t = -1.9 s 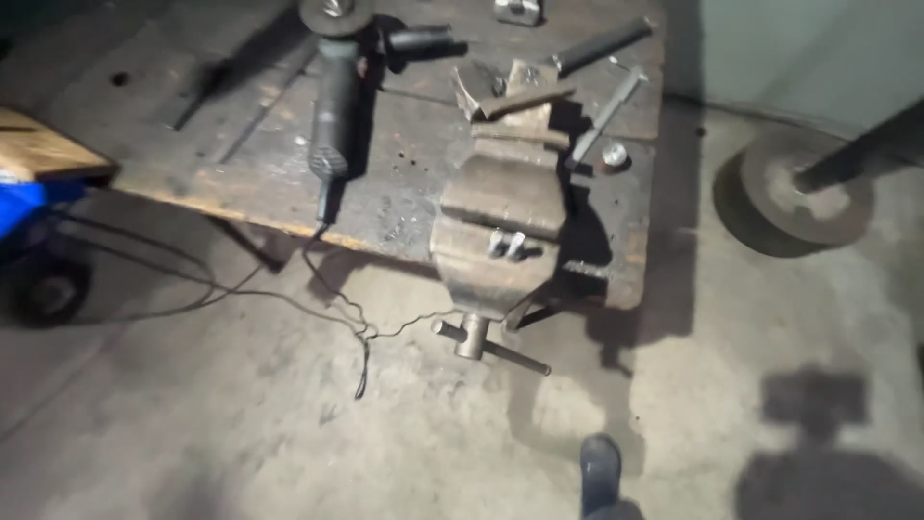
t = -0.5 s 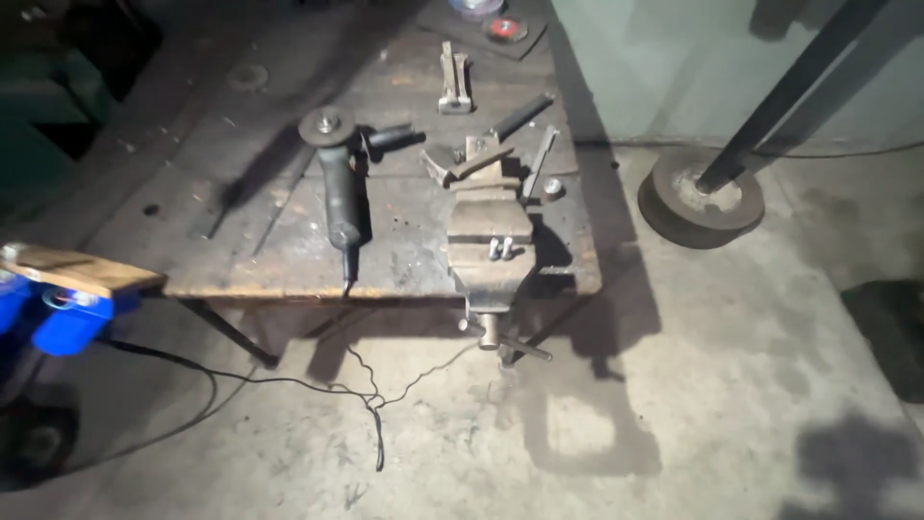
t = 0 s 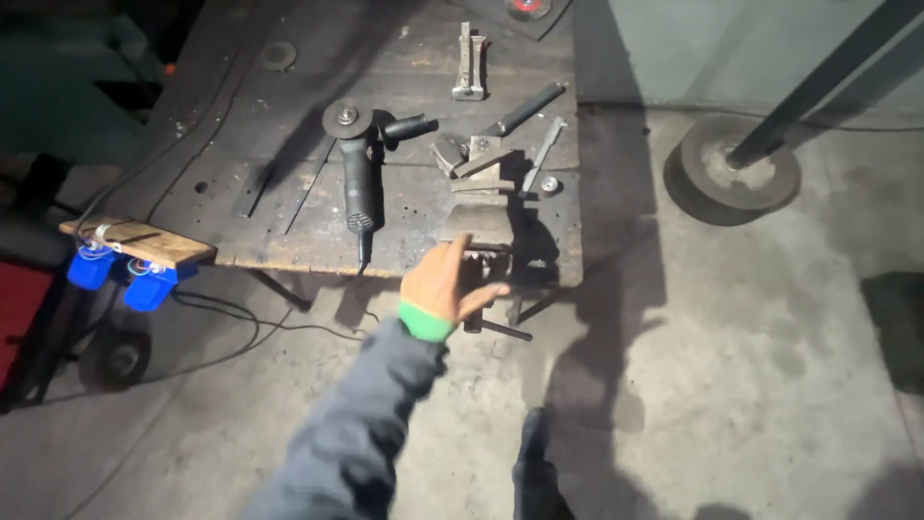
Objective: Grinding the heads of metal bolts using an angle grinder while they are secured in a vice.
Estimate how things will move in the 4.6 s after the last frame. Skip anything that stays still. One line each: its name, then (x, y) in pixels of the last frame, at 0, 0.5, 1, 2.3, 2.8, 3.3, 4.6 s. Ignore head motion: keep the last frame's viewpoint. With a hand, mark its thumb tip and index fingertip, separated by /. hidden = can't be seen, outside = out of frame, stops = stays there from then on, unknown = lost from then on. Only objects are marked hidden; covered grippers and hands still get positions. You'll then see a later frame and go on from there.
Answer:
short dark metal rod: hidden hidden (568, 298) (522, 276) stops
dark socket-head bolt: (474, 260) hidden hidden hidden (375, 395) hidden hidden
dark socket-head bolt: (487, 261) hidden hidden hidden (387, 390) hidden hidden
steel vice handle: (498, 328) (498, 328) hidden (462, 352) (443, 312) (428, 291) (438, 260)
left hand: (506, 291)/(467, 242) (401, 216)/(388, 224) (309, 221)/(299, 228) (434, 352)/(427, 342) (368, 322)/(378, 316) (375, 304)/(383, 309) (437, 300)/(414, 299)

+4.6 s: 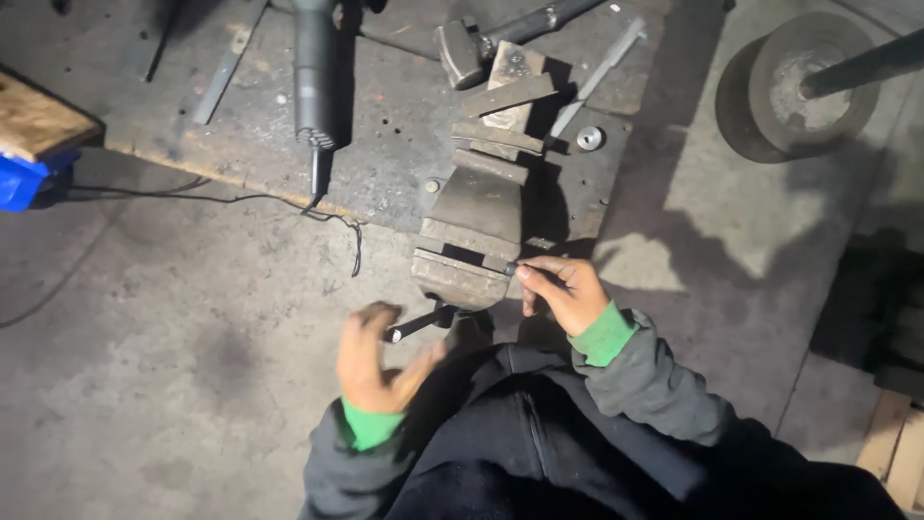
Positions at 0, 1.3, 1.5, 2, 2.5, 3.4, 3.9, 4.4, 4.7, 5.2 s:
short dark metal rod: (518, 270) (518, 272) (515, 275) (523, 275) (519, 271) (506, 271) (504, 272) (499, 288) (499, 288) (495, 297)
steel vice handle: (419, 324) (469, 343) (467, 320) (441, 315) (408, 307) (405, 312) (407, 313) (399, 322) (403, 340) (406, 364)
left hand: (409, 325)/(378, 313) (495, 380)/(495, 343) (532, 367)/(539, 330) (408, 304)/(421, 286) (313, 276)/(341, 305) (329, 275)/(343, 297) (333, 276)/(345, 302) (328, 287)/(342, 311) (314, 305)/(338, 331) (313, 325)/(340, 344)
right hand: (522, 274)/(513, 278) (524, 274)/(517, 276) (524, 276)/(517, 281) (528, 276)/(521, 282) (536, 277)/(524, 276) (525, 265)/(512, 264) (502, 265)/(500, 266) (503, 180)/(473, 171) (459, 260)/(441, 244) (508, 295)/(497, 300)

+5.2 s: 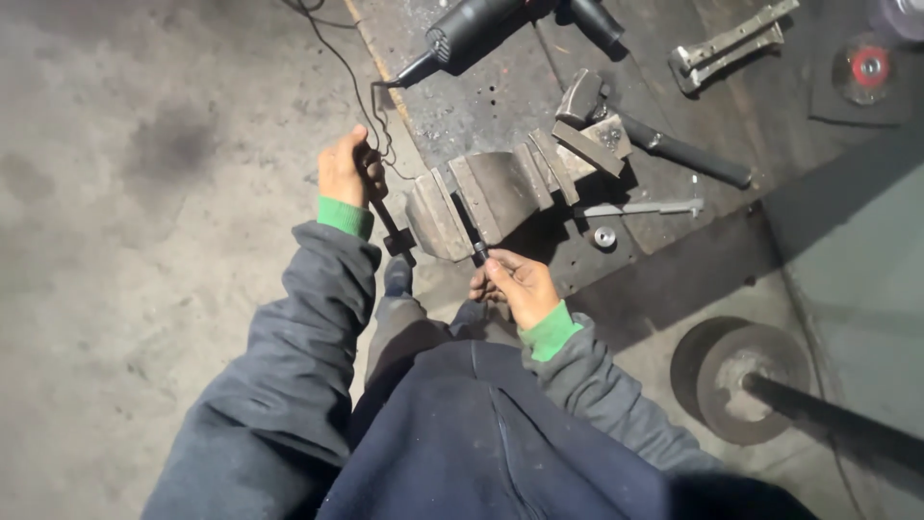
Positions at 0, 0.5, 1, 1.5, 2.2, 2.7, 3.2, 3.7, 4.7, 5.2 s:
black angle grinder: (498, 17) (498, 17) (498, 17) (498, 17) (498, 17) (498, 17) outside outside stops
short dark metal rod: (482, 257) (497, 274) stops
steel vice handle: (385, 217) (385, 246) (384, 247) (384, 250) (418, 179) stops
left hand: (356, 129)/(355, 163) (344, 152)/(344, 184) (345, 157)/(349, 186) (374, 219)/(369, 203) outside outside (525, 69)/(523, 27) outside outside outside
right hand: (492, 264)/(480, 263) (529, 202)/(508, 198) (472, 218)/(449, 191) (471, 226)/(454, 193) (610, 418)/(607, 407) (512, 463)/(514, 460) (571, 417)/(566, 417) (525, 428)/(523, 424) (532, 421)/(531, 420) (533, 417)/(531, 415)

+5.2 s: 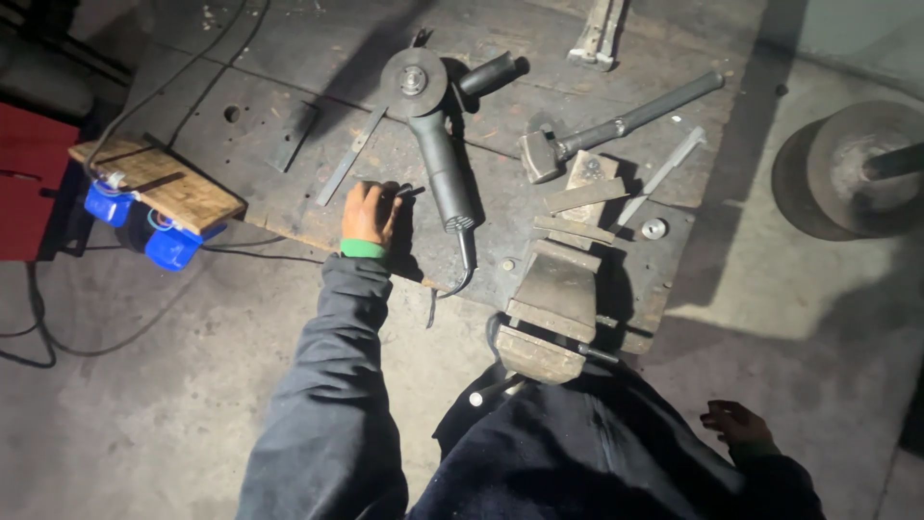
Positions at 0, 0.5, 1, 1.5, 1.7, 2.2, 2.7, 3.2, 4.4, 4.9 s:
dark socket-head bolt: (409, 192) (518, 267) (587, 356) (586, 369) (586, 370) (586, 362) (574, 368) (573, 364) (603, 354) (602, 346)
dark socket-head bolt: (442, 179) (442, 179) (442, 179) (442, 179) (442, 179) (442, 179) (442, 179) (442, 179) hidden (390, 196)
left hand: (395, 199)/(386, 186) (504, 279)/(494, 257) (567, 370)/(557, 343) (575, 382)/(573, 350) (583, 396)/(584, 362) (580, 404)/(566, 368) (584, 407)/(556, 367) (567, 387)/(517, 356) (384, 179)/(359, 179) (395, 204)/(382, 202)
right hand: (714, 405)/(709, 402) (702, 382)/(707, 365) (595, 391)/(605, 345) (581, 387)/(595, 356) (582, 391)/(598, 354) (580, 378)/(590, 353) (585, 369)/(574, 358) (593, 382)/(582, 359) (614, 373)/(620, 352) (614, 361)/(617, 339)

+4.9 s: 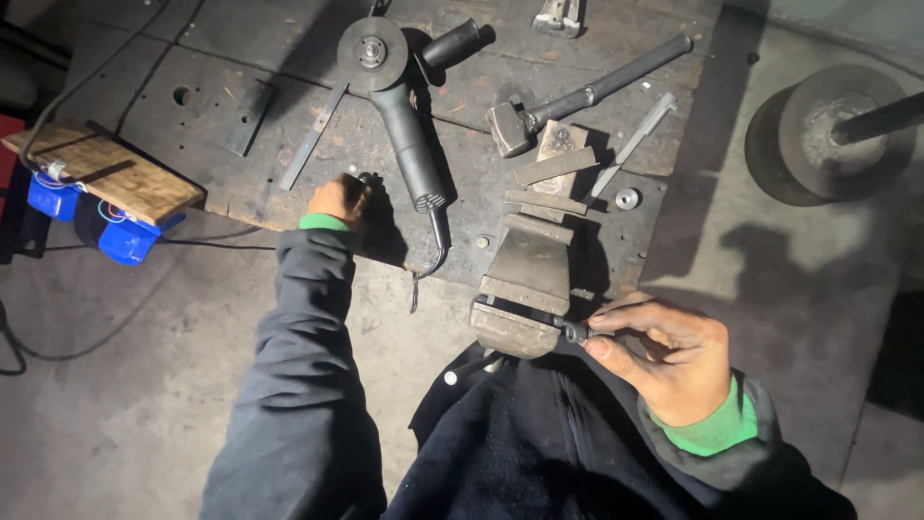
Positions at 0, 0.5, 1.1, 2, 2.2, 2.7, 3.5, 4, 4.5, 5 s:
dark socket-head bolt: (583, 334) (582, 336) (592, 328) (544, 329) (553, 327) (565, 328) (563, 326) hidden hidden hidden
steel vernier caliper: (634, 143) (634, 143) (634, 143) (634, 143) (634, 143) (634, 143) (634, 143) (634, 143) (607, 164) (636, 204)
left hand: (369, 188)/(356, 186) (358, 179)/(347, 181) (346, 175)/(362, 194) (498, 320)/(501, 304) (535, 340)/(532, 320) (556, 330)/(540, 323) (550, 327)/(540, 320) (551, 329)/(540, 319) (540, 329)/(539, 319) (546, 318)/(539, 308)
right hand: (595, 348)/(598, 326) (596, 349)/(596, 327) (613, 326)/(599, 317) (558, 344)/(568, 332) (561, 340)/(569, 329) (566, 336)/(576, 320) (567, 338)/(575, 320) (572, 336)/(579, 315) (606, 132)/(649, 129) (663, 148)/(668, 157)

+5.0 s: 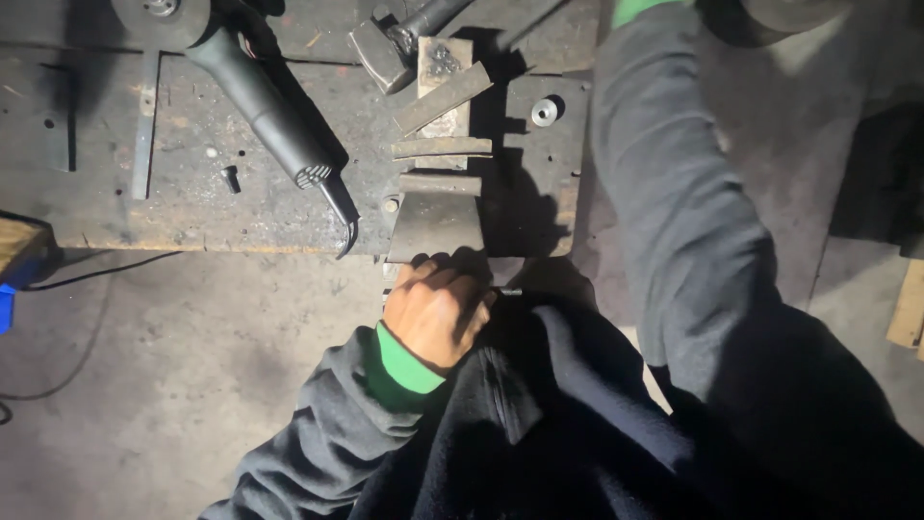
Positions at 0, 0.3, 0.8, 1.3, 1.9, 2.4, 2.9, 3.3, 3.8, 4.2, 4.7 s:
steel vernier caliper: (580, 113) (612, 162) (682, 271) (666, 303) (662, 297) (657, 298) (657, 298) (660, 299) (661, 299) (664, 297) (669, 299)
left hand: (486, 303)/(478, 291) (488, 307)/(483, 294) (512, 303)/(499, 299) stops
right hand: (609, 7)/(620, 14) (726, 73)/(694, 78) (735, 258)/(712, 255) (709, 287)/(693, 285) (707, 284)/(692, 282) (702, 284)/(686, 282) stops

